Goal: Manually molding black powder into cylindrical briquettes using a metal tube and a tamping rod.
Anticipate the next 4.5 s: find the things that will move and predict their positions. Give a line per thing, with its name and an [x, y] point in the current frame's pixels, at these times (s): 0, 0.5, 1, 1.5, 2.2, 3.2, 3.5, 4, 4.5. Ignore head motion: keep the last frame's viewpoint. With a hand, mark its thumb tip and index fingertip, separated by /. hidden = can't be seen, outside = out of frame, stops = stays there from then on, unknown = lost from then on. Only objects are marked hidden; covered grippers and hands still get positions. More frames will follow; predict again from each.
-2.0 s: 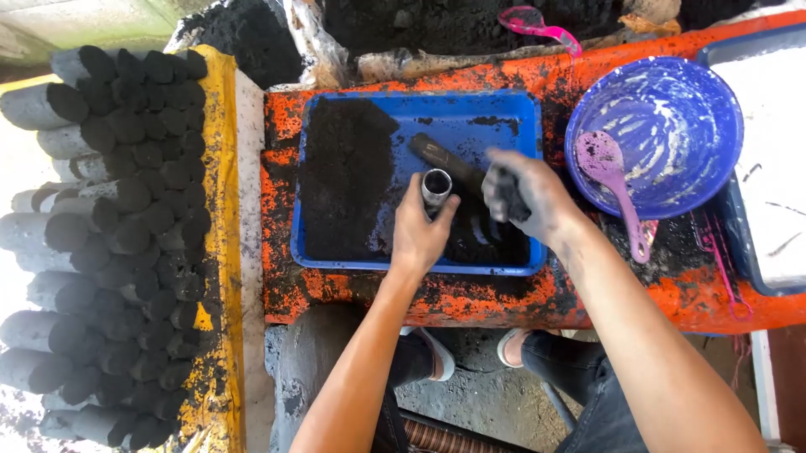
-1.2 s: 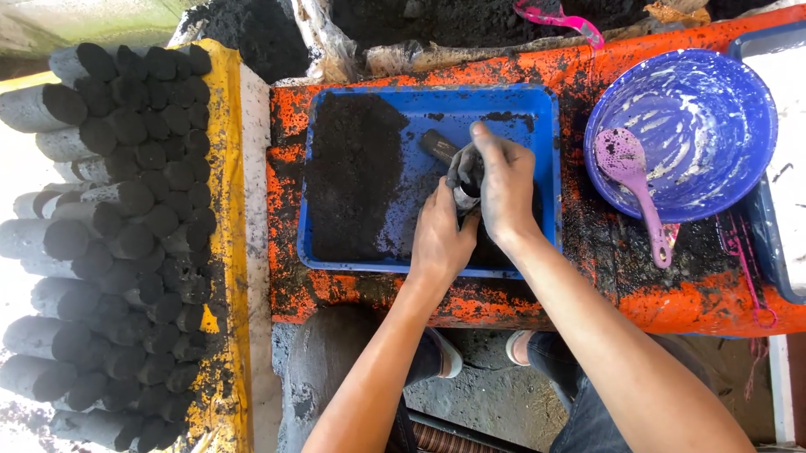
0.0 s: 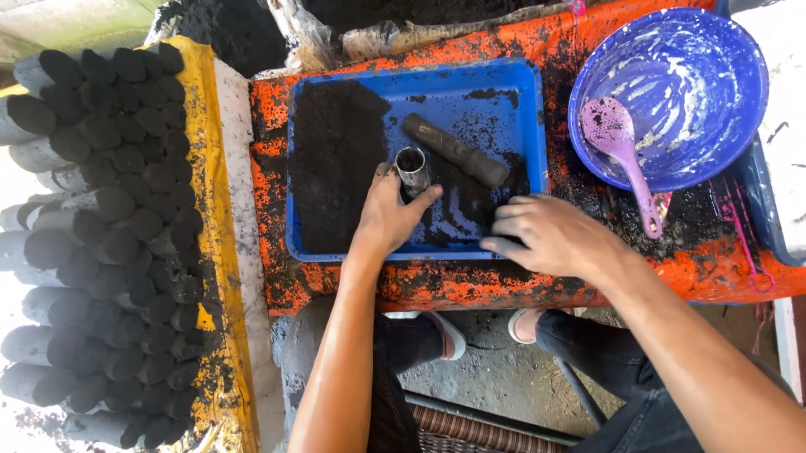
metal tube mold: [412, 169] [413, 173] [416, 175] [416, 176] [422, 179] [429, 183] [431, 184] [420, 179] [407, 175]
left hand: [440, 188]/[417, 179] [444, 189]/[419, 176] [443, 195]/[421, 187] [443, 197]/[423, 187] [446, 195]/[427, 173] [450, 203]/[429, 184] [448, 204]/[427, 193] [448, 191]/[421, 182] [430, 189]/[406, 177]
right hand: [487, 250]/[496, 239] [444, 204]/[444, 162] [488, 210]/[492, 199] [480, 254]/[481, 230] [463, 203]/[476, 223] [420, 178]/[410, 173] [453, 214]/[447, 180] [466, 239]/[465, 218] [468, 256]/[474, 250]

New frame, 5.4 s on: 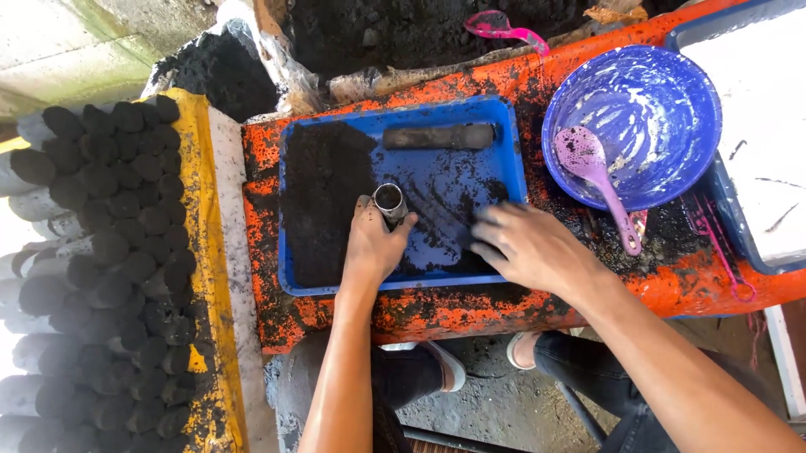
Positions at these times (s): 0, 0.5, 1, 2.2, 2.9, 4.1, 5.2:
metal tube mold: [390, 203] [389, 201] [390, 200] [416, 211] [400, 220] [399, 206] [398, 206]
left hand: [412, 214]/[388, 200] [410, 213]/[386, 200] [412, 212]/[384, 200] [439, 228]/[412, 213] [420, 235]/[403, 220] [421, 222]/[401, 211] [421, 222]/[401, 211]
right hand: [476, 251]/[475, 239] [456, 286]/[469, 250] [460, 263]/[468, 269] [408, 187]/[401, 187] [443, 218]/[431, 187] [385, 285]/[394, 279] [455, 242]/[458, 234]

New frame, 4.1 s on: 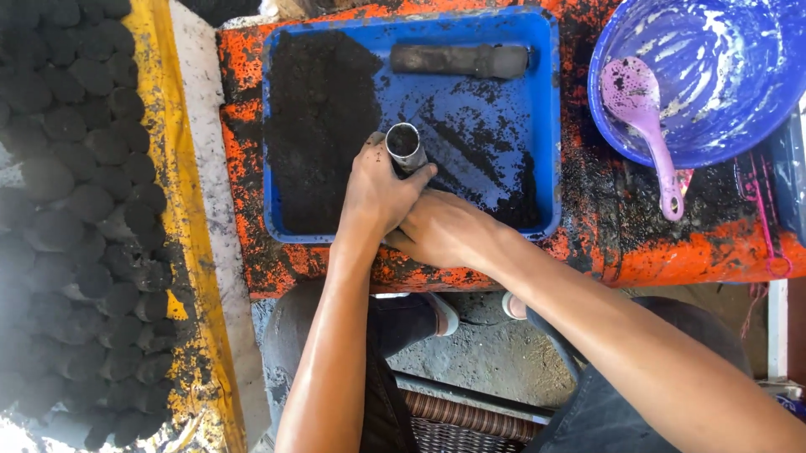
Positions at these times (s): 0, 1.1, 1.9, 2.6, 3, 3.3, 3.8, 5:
metal tube mold: [405, 146] [404, 146] [403, 148] [408, 149] [422, 149] [433, 147] [426, 146] [443, 156]
dark tamping rod: [460, 60] [460, 60] [460, 60] [460, 60] [460, 60] [460, 60] [460, 60] [481, 135]
left hand: [431, 168]/[408, 153] [431, 167]/[407, 152] [431, 171]/[407, 157] [434, 169]/[410, 153] [441, 171]/[414, 147] [447, 171]/[421, 147] [436, 176]/[416, 136] [459, 173]/[432, 139]
right hand: [386, 241]/[396, 233] [472, 195]/[475, 184] [490, 253]/[485, 227] [487, 233]/[494, 224] [533, 130]/[547, 176] [502, 42]/[485, 82] [409, 104]/[391, 105] [474, 141]/[521, 108]

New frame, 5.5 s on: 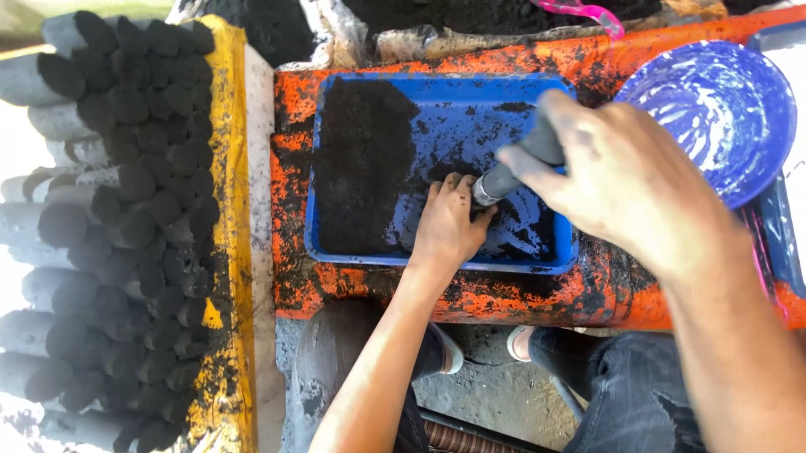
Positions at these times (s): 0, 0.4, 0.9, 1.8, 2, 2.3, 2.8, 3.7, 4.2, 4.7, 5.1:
metal tube mold: [481, 194] [477, 195] [479, 196] [491, 187] [492, 189] [496, 194] [493, 196] hidden hidden hidden [495, 210]
dark tamping rod: [520, 165] [485, 184] [475, 192] [494, 170] [496, 182] [494, 188] [494, 189] hidden hidden hidden [554, 240]
left hand: [492, 208]/[472, 179] [482, 215]/[467, 193] [479, 213]/[466, 203] [490, 208]/[471, 203] [509, 206]/[483, 185] [507, 205]/[494, 199] [506, 204]/[491, 160] [513, 191]/[503, 128] [501, 186]/[498, 186] [480, 205]/[481, 151] [466, 180]/[441, 158]
right hand: [510, 165]/[550, 151] [478, 193]/[532, 169] [462, 205]/[519, 196] [537, 140]/[494, 148] [532, 170]/[540, 171] [535, 171]/[534, 191] [534, 175]/[542, 189] [501, 176]/[521, 178] [509, 148]/[508, 183] [497, 174]/[515, 173] [542, 249]/[564, 242]

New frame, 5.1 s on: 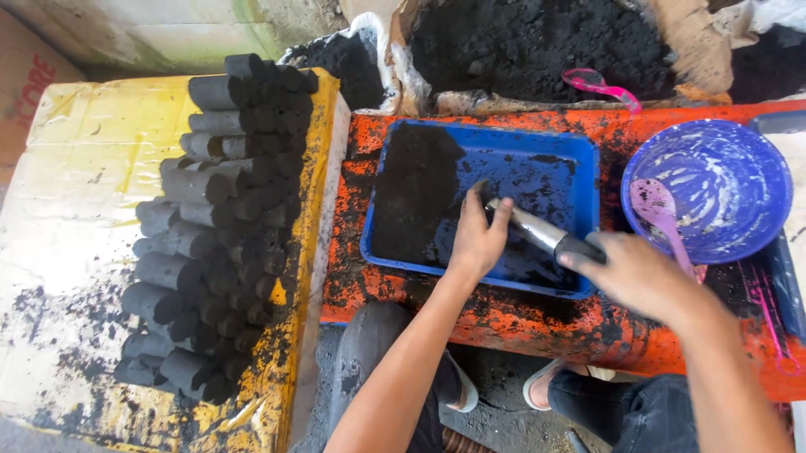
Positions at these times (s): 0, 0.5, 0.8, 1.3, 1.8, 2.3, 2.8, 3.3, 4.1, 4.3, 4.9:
metal tube mold: [529, 225] [520, 224] [513, 232] [526, 226] [509, 220] [510, 224] [514, 227] [517, 226] [523, 228] stops
dark tamping rod: [578, 252] [543, 278] [543, 286] [548, 284] [533, 277] [534, 284] stops
left hand: [508, 197]/[486, 183] [513, 176]/[515, 176] [490, 176]/[509, 193] [548, 193]/[529, 187] [519, 178]/[514, 199] [530, 199]/[514, 204] [536, 205]/[521, 205] [539, 206]/[522, 206] [546, 211]/[534, 208] stops
right hand: [568, 256]/[586, 258] [525, 288]/[538, 289] [525, 295]/[543, 290] [532, 288]/[549, 291] [515, 282]/[529, 293] [516, 292]/[530, 307] [519, 286]/[525, 300] [532, 279]/[521, 299] [508, 304]/[513, 295] stops

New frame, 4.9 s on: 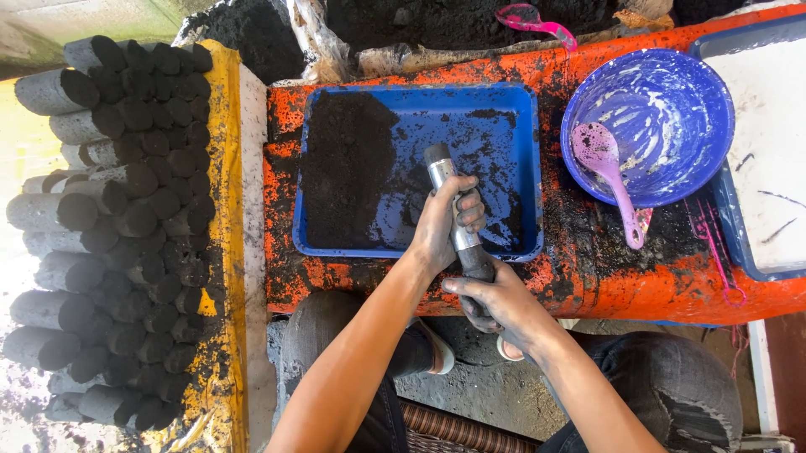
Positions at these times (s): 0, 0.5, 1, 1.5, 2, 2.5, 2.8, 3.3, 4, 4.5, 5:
metal tube mold: [455, 205] [468, 212] [470, 212] [454, 205] [484, 248] [485, 255] [483, 257] [482, 258] [517, 175] stops
dark tamping rod: [476, 264] [482, 266] [484, 269] [466, 276] [435, 299] [425, 304] [425, 304] [422, 305] [514, 234] stops
black cylindrical briquette: [437, 154] [448, 147] [452, 141] [442, 133] [529, 203] [541, 217] [539, 218] [544, 215] [549, 196] [509, 241] [316, 336]
left hand: [475, 182]/[462, 181] [491, 188]/[477, 188] [500, 187]/[486, 187] [482, 178]/[470, 189] [520, 265]/[510, 261] [523, 272]/[508, 267] [525, 274]/[508, 265] [524, 273]/[507, 256] [493, 190]/[475, 164] [519, 273]/[510, 220] [321, 373]/[323, 298]
right hand: [445, 285]/[452, 272] [450, 275]/[460, 269] [454, 280]/[462, 276] [458, 255]/[463, 253] [562, 184]/[555, 174] [523, 209]/[527, 205] [523, 208]/[528, 206] [545, 192]/[541, 193] [553, 181]/[557, 175] [511, 226]/[516, 212] [556, 237]/[553, 221]

